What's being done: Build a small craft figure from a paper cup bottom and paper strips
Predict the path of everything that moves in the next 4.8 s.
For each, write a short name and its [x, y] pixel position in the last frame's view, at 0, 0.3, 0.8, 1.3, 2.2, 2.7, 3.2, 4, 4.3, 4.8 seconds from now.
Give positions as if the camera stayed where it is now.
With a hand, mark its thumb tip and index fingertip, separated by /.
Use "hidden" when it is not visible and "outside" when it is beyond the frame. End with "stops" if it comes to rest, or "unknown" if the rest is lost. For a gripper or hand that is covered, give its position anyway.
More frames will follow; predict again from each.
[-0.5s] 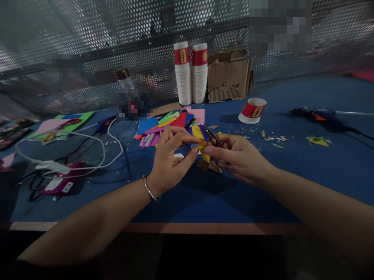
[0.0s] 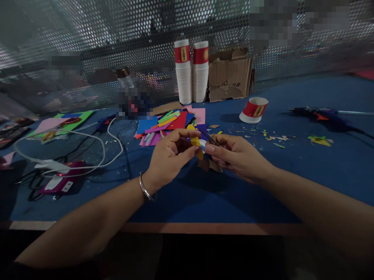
yellow pointed paper strip: [197, 146] [190, 137] [199, 152] [199, 155] [200, 168] [195, 180] [192, 175] stops
yellow pointed paper strip: [196, 142] [189, 133] [199, 147] [200, 152] [196, 154] [193, 160] [184, 142] [211, 181] [207, 174] [207, 174]
dark-handled scissors: [212, 141] hidden hidden hidden [228, 135] [232, 136] hidden hidden hidden hidden
blue marker pen: [203, 144] [203, 144] [203, 144] [203, 144] [203, 144] [203, 144] [203, 144] [200, 148] [208, 149] [218, 147]
left hand: [204, 149]/[199, 136] [196, 148]/[195, 132] [198, 162]/[209, 148] [199, 163]/[211, 151] [202, 170]/[204, 148] [196, 171]/[202, 159] [189, 144]/[189, 137] [204, 195]/[218, 181] [193, 149]/[198, 141] [196, 144]/[199, 138]
right hand: [202, 148]/[209, 153] [204, 144]/[208, 157] [197, 158]/[209, 169] [199, 162]/[210, 171] [223, 139]/[235, 144] [230, 138]/[238, 136] [219, 148]/[207, 149] [212, 157]/[208, 155] [215, 153]/[210, 153] [214, 148]/[210, 144]

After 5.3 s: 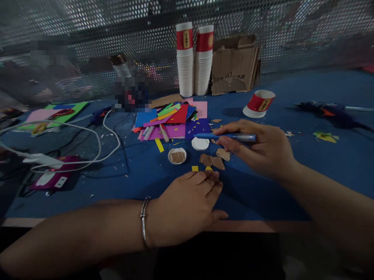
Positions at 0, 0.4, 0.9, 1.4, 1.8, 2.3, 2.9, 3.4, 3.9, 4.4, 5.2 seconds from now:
blue marker pen: [226, 137] [237, 149] [233, 156] [230, 157] [231, 157] [230, 157] [231, 156] stops
left hand: [229, 215]/[224, 184] [232, 222]/[223, 185] [233, 236]/[225, 188] [234, 239]/[225, 188] [234, 238]/[225, 187] [233, 240]/[226, 188] [232, 238]/[226, 187] stops
right hand: [220, 138]/[214, 135] [228, 144]/[228, 152] [224, 153]/[226, 162] [222, 156]/[223, 163] [223, 156]/[224, 164] [222, 155]/[224, 163] [223, 154]/[226, 163] [223, 154]/[227, 163] [224, 155]/[227, 163] [224, 156]/[225, 163] [224, 150]/[227, 160]

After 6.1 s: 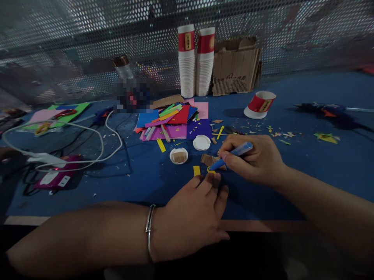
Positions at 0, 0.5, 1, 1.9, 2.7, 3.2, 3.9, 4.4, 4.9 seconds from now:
yellow pointed paper strip: [196, 171] [196, 171] [196, 171] [196, 171] [196, 171] [195, 180] hidden hidden [188, 180]
blue marker pen: [231, 156] [231, 144] [220, 139] [212, 147] [214, 148] [204, 144] [204, 144] [211, 147] [211, 146]
left hand: [232, 236]/[227, 188] [235, 236]/[226, 186] [235, 226]/[224, 185] [204, 181]/[201, 173] [194, 172]/[198, 170] [196, 183]/[195, 176] [195, 183]/[193, 175] [195, 173]/[194, 171] [189, 144]/[185, 143]
right hand: [222, 153]/[225, 162] [225, 141]/[223, 148] [219, 142]/[210, 139] [217, 147]/[211, 145] [215, 154]/[209, 156] [213, 183]/[211, 172] [215, 180]/[207, 170] [214, 162]/[209, 162] [219, 147]/[225, 150]

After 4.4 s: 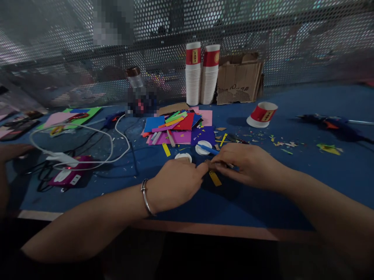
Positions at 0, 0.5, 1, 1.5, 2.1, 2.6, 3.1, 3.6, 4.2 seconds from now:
yellow pointed paper strip: hidden [192, 184] [192, 184] [192, 184] [192, 184] [192, 184] [192, 185] [194, 184] [200, 175]
blue marker pen: [215, 153] [215, 152] [214, 152] [214, 148] [212, 143] stops
white paper cup bottom: [203, 148] [203, 148] [204, 147] [202, 142] stops
left hand: [199, 177]/[198, 175] [193, 149]/[190, 148] [201, 154]/[196, 156] [199, 149]/[196, 150] [199, 144]/[197, 146] [191, 140]/[192, 140] [193, 180]/[193, 175] [195, 188]/[195, 181] [202, 178]/[205, 176]
right hand: [217, 167]/[212, 168] [222, 154]/[228, 157] [222, 157]/[226, 158] [223, 154]/[226, 154] [221, 149]/[223, 149] [221, 147]/[220, 146] [215, 182]/[212, 174] [216, 182]/[209, 173] [216, 182]/[213, 175]

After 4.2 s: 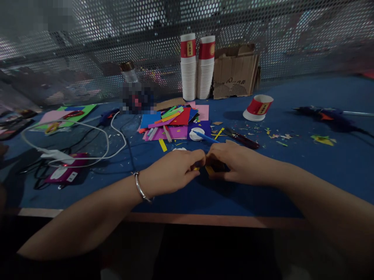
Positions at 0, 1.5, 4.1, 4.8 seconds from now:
yellow pointed paper strip: [210, 170] hidden hidden [201, 162]
left hand: [197, 172]/[201, 170] [212, 173]/[206, 163] [221, 173]/[210, 158] [199, 164]/[200, 158]
right hand: [212, 175]/[209, 169] [218, 161]/[216, 163] [208, 162]/[209, 164] [217, 155]/[213, 157]

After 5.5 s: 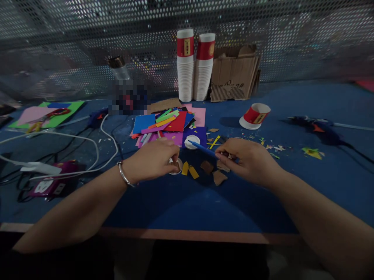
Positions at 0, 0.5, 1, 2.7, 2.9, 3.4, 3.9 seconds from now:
small corrugated cardboard square: [174, 164] [210, 184] [214, 182] [193, 141] [194, 141] [198, 143] [201, 149]
dark blue hot glue gun: [320, 130] [320, 130] [320, 130] [329, 106] [313, 113] [263, 141] hidden
left hand: [176, 166]/[173, 163] [204, 186]/[207, 185] [209, 183]/[215, 181] [197, 146]/[192, 135] [197, 147]/[191, 134] [202, 151]/[197, 137] [203, 158]/[203, 143]
right hand: [219, 154]/[219, 158] [221, 151]/[221, 155] [237, 138]/[237, 140] [314, 118]/[312, 121] [302, 125]/[301, 121] [252, 153]/[260, 158] unknown

